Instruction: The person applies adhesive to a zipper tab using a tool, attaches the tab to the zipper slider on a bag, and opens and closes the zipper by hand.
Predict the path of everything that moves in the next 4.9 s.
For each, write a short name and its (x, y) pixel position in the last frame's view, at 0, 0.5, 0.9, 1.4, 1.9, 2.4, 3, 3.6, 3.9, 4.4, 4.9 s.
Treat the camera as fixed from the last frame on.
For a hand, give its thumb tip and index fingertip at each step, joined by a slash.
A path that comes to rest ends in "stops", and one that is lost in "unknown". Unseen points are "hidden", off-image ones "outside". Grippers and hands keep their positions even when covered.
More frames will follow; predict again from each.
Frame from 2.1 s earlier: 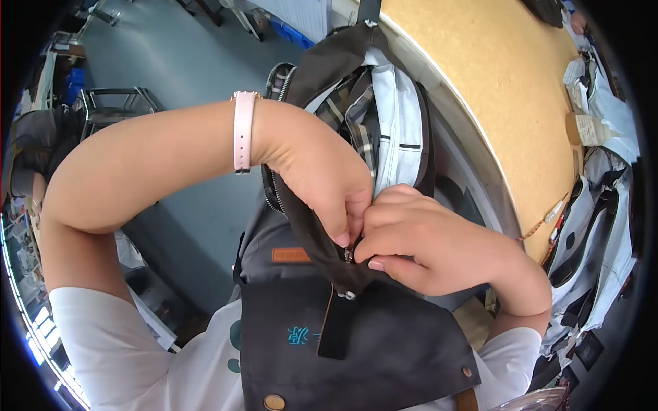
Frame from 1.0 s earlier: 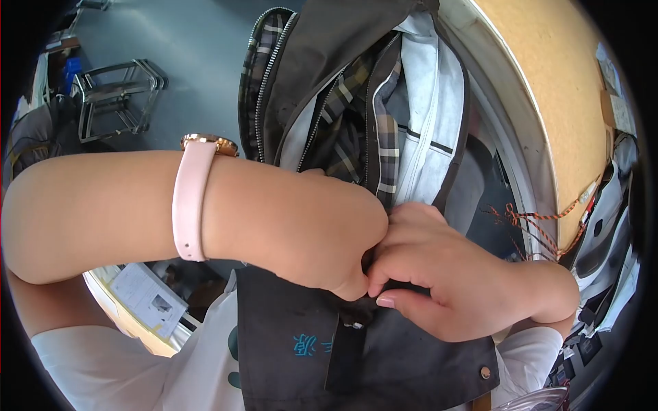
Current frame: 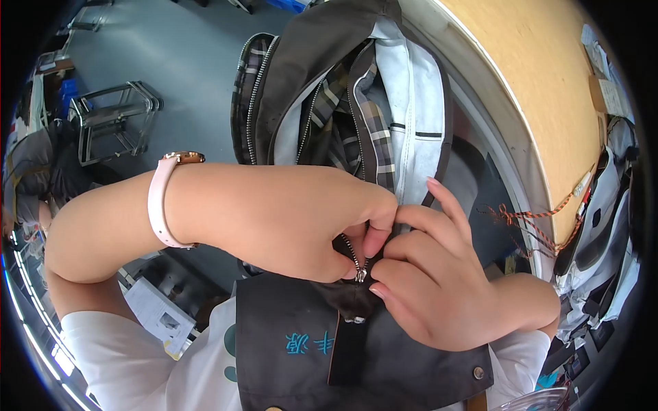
dark backpack with plaid lining: (347, 139) (347, 129) (340, 134) (344, 145) (337, 141) (333, 142) (332, 145) (326, 144) (324, 151) (323, 152) (330, 138)
left hand: (346, 276)/(361, 247) (342, 273)/(365, 238) (340, 273)/(376, 240) (330, 277)/(360, 254) (332, 279)/(358, 244) (314, 280)/(354, 249) (321, 279)/(356, 257) (325, 300)/(352, 274) (319, 296)/(342, 273) (337, 301)/(371, 246) (365, 290)/(391, 238)
right hand: (379, 287)/(383, 277) (359, 323)/(381, 284) (375, 300)/(377, 289) (381, 299)/(374, 295) (380, 299)/(369, 290) (374, 294)/(361, 283) (364, 298)/(358, 294) (373, 295)/(380, 281) (343, 342)/(328, 322) (352, 348)/(355, 330) (339, 301)/(337, 299)

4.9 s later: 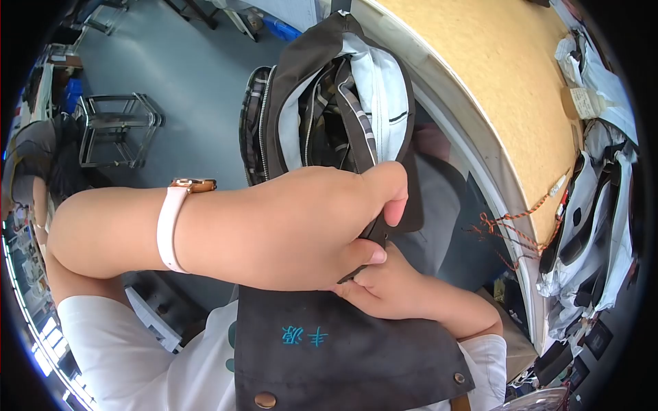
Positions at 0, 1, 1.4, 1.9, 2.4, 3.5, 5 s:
dark backpack with plaid lining: (334, 142) (332, 136) (328, 131) (330, 124) (369, 140) (361, 126) (367, 139)
left hand: (363, 260)/(384, 213) (339, 252)/(379, 226) (325, 248)/(382, 223) (331, 242)/(381, 221) (341, 263)/(375, 249) (338, 214)/(371, 202) (339, 236)/(407, 186)
right hand: (336, 291)/(334, 290) (337, 282)/(319, 275) (334, 280)/(319, 281) (393, 262)/(410, 228) (381, 289)/(393, 265) (395, 266)/(388, 249) (386, 253)/(380, 239)

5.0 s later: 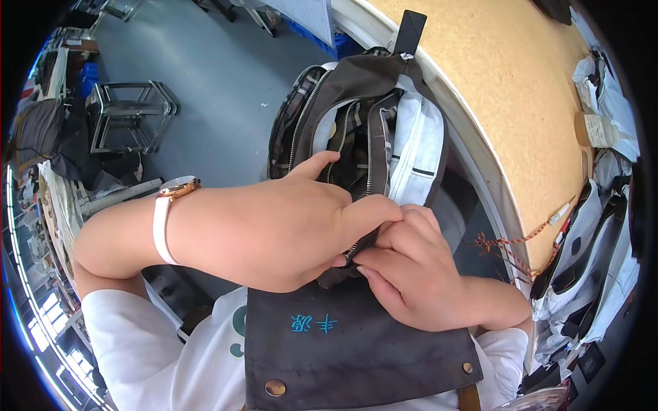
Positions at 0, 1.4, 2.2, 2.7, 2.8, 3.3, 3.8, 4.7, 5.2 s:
dark backpack with plaid lining: (362, 166) (354, 159) (357, 174) (369, 146) (370, 150) (364, 166) (371, 170) (380, 169) (384, 174)
left hand: (327, 255)/(394, 216) (314, 294)/(396, 195) (321, 306)/(322, 270) (320, 256)/(334, 235) (322, 261)/(338, 238) (339, 269)/(319, 258) (313, 257)/(315, 243) (319, 268)/(324, 249) (321, 264)/(329, 246)
right hand: (371, 272)/(365, 261) (374, 273)/(387, 265) (352, 299)/(343, 281) (357, 239)/(351, 223) (364, 255)/(357, 243) (374, 264)/(364, 258) (365, 259)/(362, 256) (364, 255)/(366, 251) (359, 260)/(362, 250)

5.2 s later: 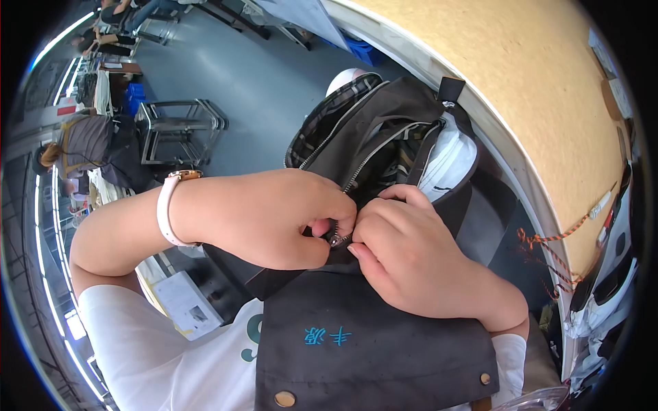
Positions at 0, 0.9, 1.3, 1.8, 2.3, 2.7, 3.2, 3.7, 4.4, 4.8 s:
left hand: (318, 254)/(329, 237) (325, 260)/(335, 240) (327, 258)/(340, 238) (331, 251)/(331, 230) (333, 244)/(344, 223) (334, 246)/(342, 226) (342, 243)/(339, 231) (339, 247)/(335, 237) (332, 236)/(332, 224) (336, 242)/(338, 226)
right hand: (361, 253)/(360, 242) (378, 245)/(383, 244) (373, 248)/(377, 241) (386, 230)/(396, 228) (385, 227)/(395, 223) (381, 222)/(393, 221) (377, 231)/(384, 225) (369, 238)/(370, 235) (374, 224)/(378, 217) (365, 223)/(370, 224)

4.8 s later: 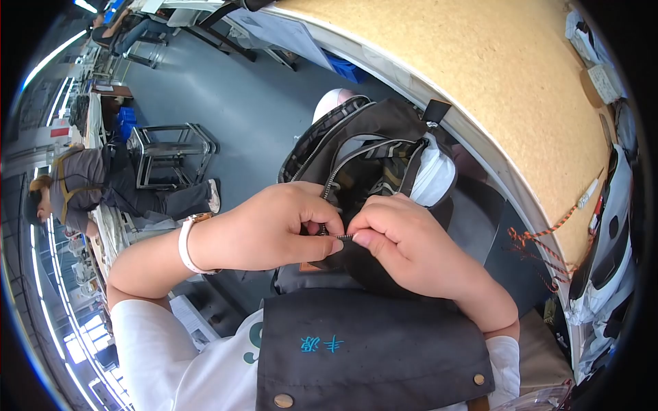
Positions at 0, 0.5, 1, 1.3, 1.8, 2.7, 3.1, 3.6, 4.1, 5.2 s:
dark backpack with plaid lining: (370, 177) (366, 175) (365, 177) (365, 177) (365, 170) (358, 176) (327, 191) (204, 171) (309, 163) (385, 151)
left hand: (333, 257)/(334, 242) (326, 254)/(330, 234) (324, 249)/(334, 232) (328, 249)/(335, 234) (313, 273)/(300, 218) (328, 264)/(340, 232) (346, 306)/(364, 277) (190, 320)/(183, 295) (300, 223)/(285, 207) (403, 236)/(412, 227)
right hand: (359, 237)/(364, 238) (359, 245)/(357, 233) (366, 243)/(363, 240) (365, 240)/(361, 234) (356, 248)/(356, 244) (386, 219)/(387, 227) (363, 170)/(355, 161) (225, 138)/(233, 153) (341, 218)/(358, 212) (468, 203)/(448, 234)

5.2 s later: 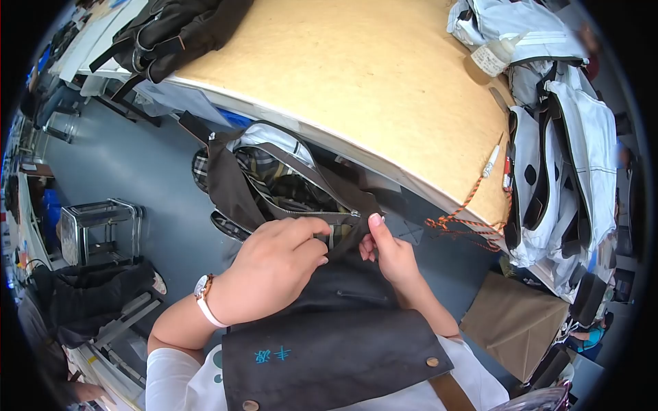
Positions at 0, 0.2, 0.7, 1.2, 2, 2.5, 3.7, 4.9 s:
dark backpack with plaid lining: (283, 195) (283, 196) (343, 225) (332, 206) (350, 205) (369, 197) (378, 192) (379, 193)
left hand: (318, 263)/(322, 253) (316, 262)/(321, 252) (354, 237)/(352, 225) (382, 245)/(389, 231) (433, 218)/(441, 194) (444, 219)/(457, 201) (443, 223)/(457, 205) (442, 221)/(451, 195)
right hand: (371, 214)/(363, 246) (364, 215)/(363, 247) (421, 238)/(401, 234) (432, 235)/(427, 239) (447, 231)/(445, 242) (438, 257)/(434, 229) (444, 255)/(453, 246) (461, 218)/(463, 217)

